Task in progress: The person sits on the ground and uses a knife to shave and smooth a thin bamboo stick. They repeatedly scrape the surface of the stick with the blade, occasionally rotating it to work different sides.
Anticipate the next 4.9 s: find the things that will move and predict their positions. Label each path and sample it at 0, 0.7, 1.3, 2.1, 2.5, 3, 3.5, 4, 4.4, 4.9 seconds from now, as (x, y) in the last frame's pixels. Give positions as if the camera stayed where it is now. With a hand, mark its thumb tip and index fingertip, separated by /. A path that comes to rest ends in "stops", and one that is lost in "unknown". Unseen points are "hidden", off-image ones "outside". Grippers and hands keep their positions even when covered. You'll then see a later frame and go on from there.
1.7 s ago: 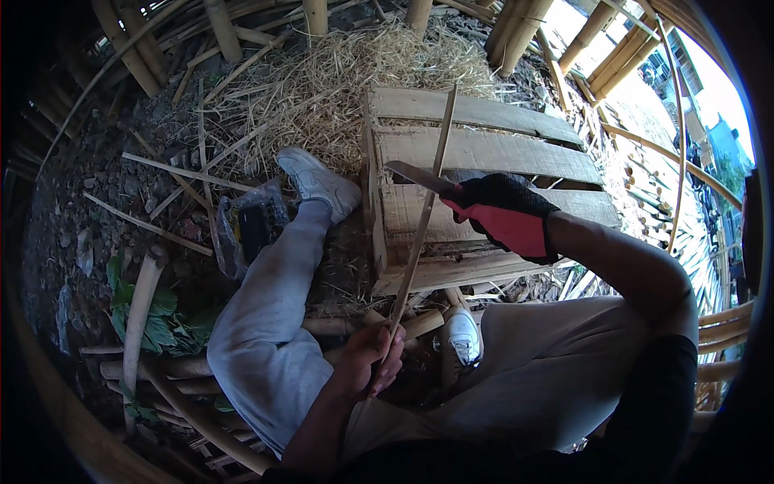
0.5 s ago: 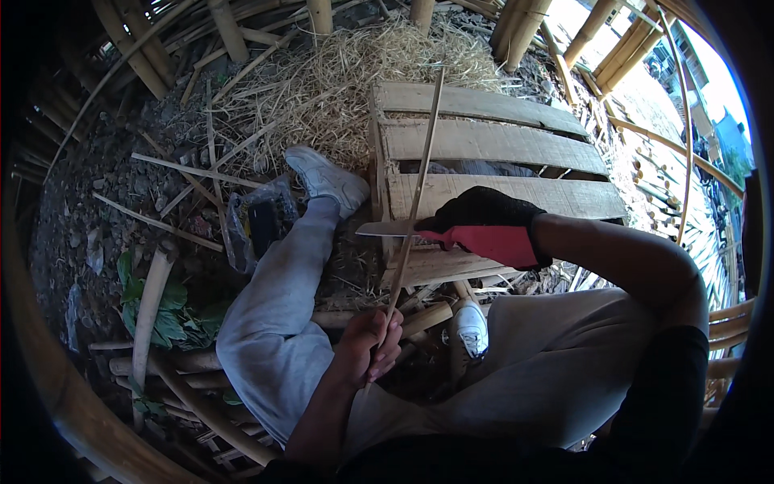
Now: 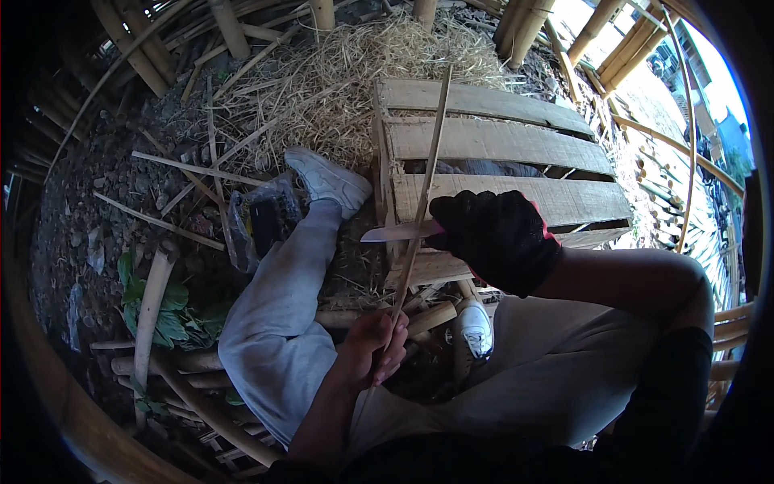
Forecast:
knife with pink handle: (423, 229) (428, 229) (450, 183) (450, 194) (451, 198) (450, 175) (432, 195) (432, 192) (436, 175) (433, 162)
right hand: (438, 244)/(453, 224) (431, 244)/(452, 233) (444, 202)/(451, 211) (471, 215)/(467, 219) (469, 208)/(478, 223) (461, 188)/(465, 204) (448, 230)/(444, 228) (458, 211)/(452, 214) (445, 202)/(458, 223) (443, 203)/(461, 230)

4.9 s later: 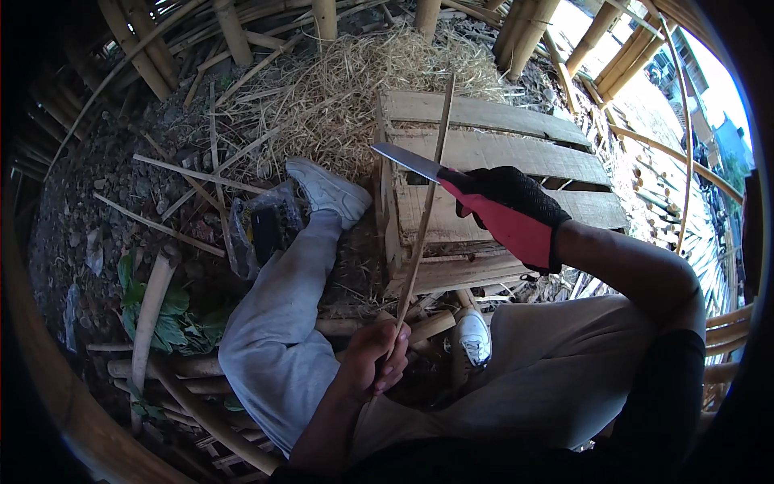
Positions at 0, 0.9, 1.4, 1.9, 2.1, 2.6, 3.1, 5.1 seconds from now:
thin bamboo stick: (418, 248) (424, 245) (417, 247) (414, 245) (423, 248) (427, 261) stops
knife with pink handle: (439, 173) (434, 250) (466, 153) (418, 250) (427, 250) (432, 255) (433, 255) (453, 178)
left hand: (390, 321)/(402, 344) (390, 320)/(402, 340) (381, 328)/(398, 348) (384, 328)/(399, 346) (392, 325)/(404, 343) (399, 322)/(414, 342) (401, 323)/(414, 342) (408, 317)/(416, 324)
right hand: (449, 213)/(465, 240) (454, 236)/(456, 246) (460, 220)/(467, 237) (436, 279)/(450, 290) (439, 264)/(438, 254) (443, 261)/(454, 257) (452, 268)/(457, 256) (438, 176)/(447, 165)

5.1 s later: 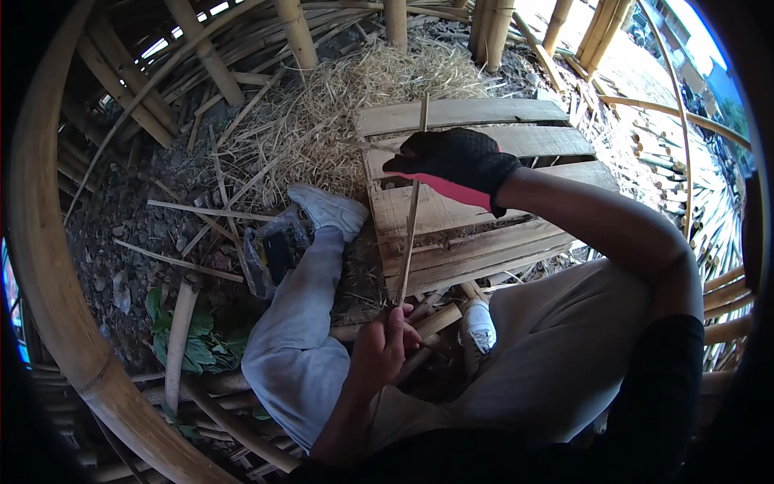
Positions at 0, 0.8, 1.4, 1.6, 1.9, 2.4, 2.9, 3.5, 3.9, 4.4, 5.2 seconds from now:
thin bamboo stick: (406, 257) (396, 266) (399, 267) (402, 267) (402, 268) (404, 268) (402, 274) (411, 243) (411, 235) (388, 231) (387, 231)
knife with pink handle: (417, 177) (390, 192) (395, 193) (398, 191) (400, 191) (402, 193) (408, 193) (464, 123) (444, 165) (415, 220) (413, 212)
left hand: (399, 308)/(412, 316) (387, 257)/(381, 243) (399, 254)/(394, 248) (404, 255)/(400, 246) (408, 255)/(404, 246) (401, 260)/(392, 254) (390, 327)/(400, 336) (397, 279)/(404, 294) (387, 303)/(404, 315) (368, 290)/(387, 316) (369, 293)/(389, 314)
right hand: (399, 177)/(413, 166) (387, 210)/(404, 198) (395, 211)/(406, 199) (399, 210)/(409, 200) (404, 213)/(409, 198) (402, 212)/(408, 200) (405, 209)/(410, 197) (457, 131)/(465, 156) (448, 171)/(453, 190) (434, 220)/(427, 222) (418, 224)/(429, 230)

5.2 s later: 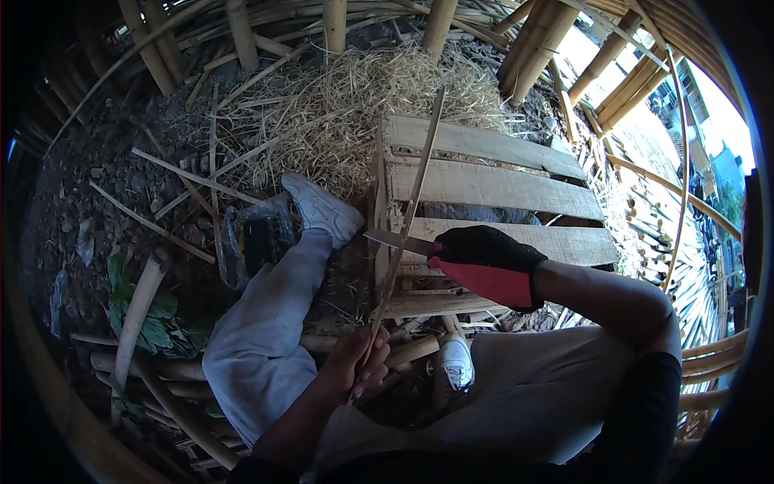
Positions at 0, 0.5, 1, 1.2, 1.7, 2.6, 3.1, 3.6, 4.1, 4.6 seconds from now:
thin bamboo stick: (395, 260) (387, 262) (397, 266) (399, 264) (408, 270) (416, 276) stops
knife with pink handle: (429, 248) (440, 216) (435, 243) (441, 219) (439, 241) (443, 251) (444, 254) (441, 246) (458, 179) (438, 245)
left hand: (364, 325)/(379, 348) (362, 321)/(379, 346) (369, 318)/(384, 343) (369, 318)/(385, 345) (380, 323)/(395, 350) stops
right hand: (434, 264)/(441, 270) (437, 243)/(446, 253) (435, 243)/(448, 258) (439, 237)/(446, 256) (452, 256)/(448, 258) (459, 270)/(456, 271) (452, 265)/(450, 275) (461, 254)/(457, 262) (466, 208)/(468, 215) (436, 258)/(442, 269)

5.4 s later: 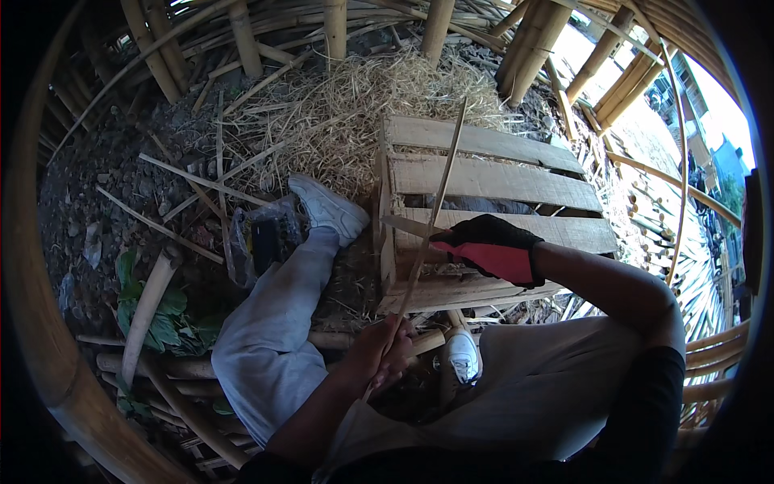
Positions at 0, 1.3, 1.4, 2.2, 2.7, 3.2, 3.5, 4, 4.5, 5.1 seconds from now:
knife with pink handle: (438, 234) (437, 234) (436, 234) (441, 213) (443, 236) (439, 235) (437, 231) stops
right hand: (440, 246)/(447, 261) (438, 246)/(444, 257) (437, 245)/(449, 260) (455, 227)/(448, 225) (448, 240)/(457, 255) (448, 239)/(450, 246) (445, 234)/(454, 241) (441, 234)/(452, 249) (440, 234)/(451, 253) (452, 243)/(440, 241)

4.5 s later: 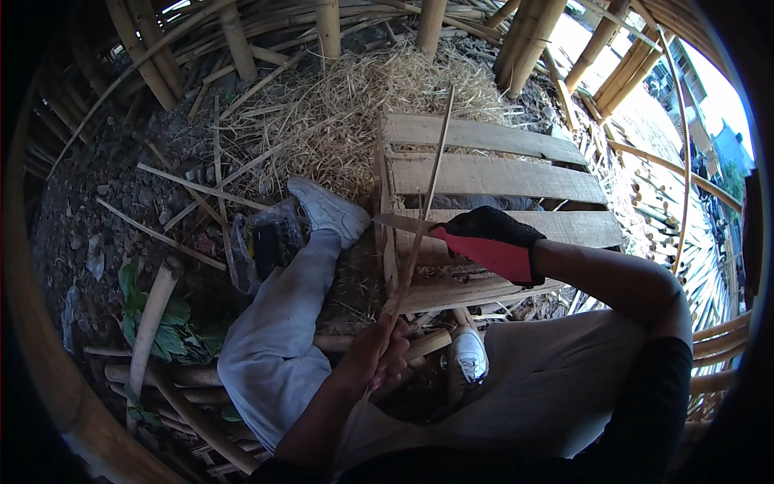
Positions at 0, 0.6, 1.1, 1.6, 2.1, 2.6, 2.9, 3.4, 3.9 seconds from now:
knife with pink handle: (433, 229) (436, 229) (465, 153) (439, 225) (440, 234) (443, 243) (450, 205) (444, 221) (442, 229)
right hand: (441, 235)/(453, 254) (453, 244)/(441, 242) (465, 192)/(469, 209) (449, 220)/(445, 226) (449, 205)/(458, 228) (449, 226)/(453, 248) (444, 223)/(461, 248) (461, 196)/(470, 223) (449, 225)/(458, 239)

